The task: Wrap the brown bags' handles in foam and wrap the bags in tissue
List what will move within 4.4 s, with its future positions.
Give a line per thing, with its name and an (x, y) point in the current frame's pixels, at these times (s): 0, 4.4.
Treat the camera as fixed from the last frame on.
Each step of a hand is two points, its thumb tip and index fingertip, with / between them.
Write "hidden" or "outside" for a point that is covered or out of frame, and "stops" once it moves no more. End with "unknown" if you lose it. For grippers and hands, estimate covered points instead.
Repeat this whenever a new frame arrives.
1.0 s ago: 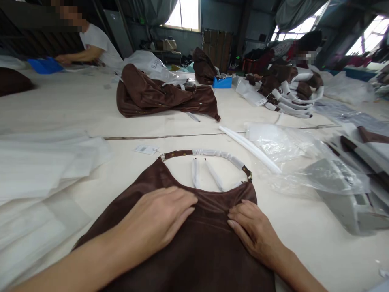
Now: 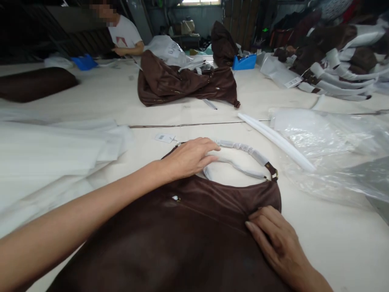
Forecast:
brown leather handbag: (176, 243) (251, 146)

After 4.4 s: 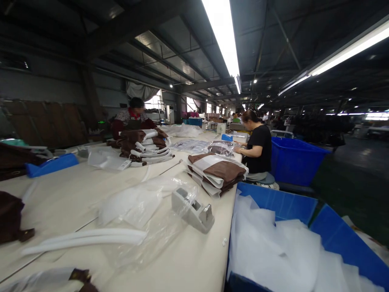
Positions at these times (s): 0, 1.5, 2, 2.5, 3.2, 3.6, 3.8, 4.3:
brown leather handbag: (82, 284) (82, 284) (82, 284) outside outside outside outside outside

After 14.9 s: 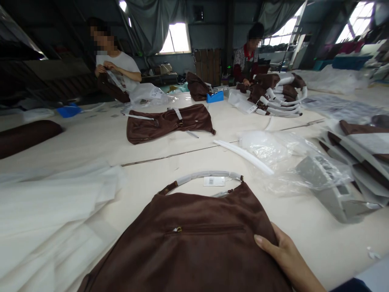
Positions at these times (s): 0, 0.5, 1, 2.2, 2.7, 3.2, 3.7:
brown leather handbag: (194, 251) (203, 238) (211, 262) (202, 243) (208, 226) (175, 237) (152, 263)
right hand: (258, 234)/(251, 223) (261, 223)/(258, 216) (256, 219)/(255, 214) outside/(248, 285) (257, 265)/(252, 247) outside/(196, 258) (238, 184)/(235, 185)

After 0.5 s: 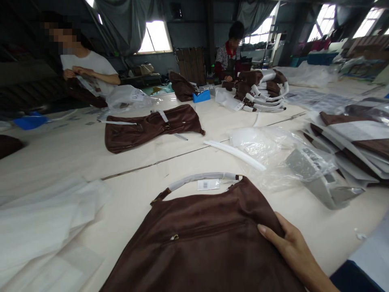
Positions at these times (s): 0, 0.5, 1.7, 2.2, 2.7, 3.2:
brown leather handbag: (201, 247) (211, 272) (200, 254) (205, 236) (169, 252) (144, 290)
right hand: (259, 222)/(255, 215) (254, 219)/(252, 213) outside (259, 270)/(252, 251) outside/(196, 269) (232, 185)/(230, 186)

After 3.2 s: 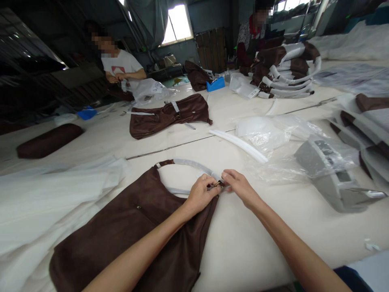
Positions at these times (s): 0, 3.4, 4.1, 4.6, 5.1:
brown leather handbag: (137, 239) (158, 188) (153, 201) (148, 213) (132, 232)
small translucent foam sheet: hidden hidden (286, 165) (301, 166) (283, 211)
clear plastic bag of foam sheets: (277, 144) hidden (271, 146) (273, 152) (273, 152)
left hand: (220, 188)/(218, 192) (220, 186)/(220, 189) (218, 187)/(217, 188) (215, 188)/(215, 191) (211, 189)/(212, 196)

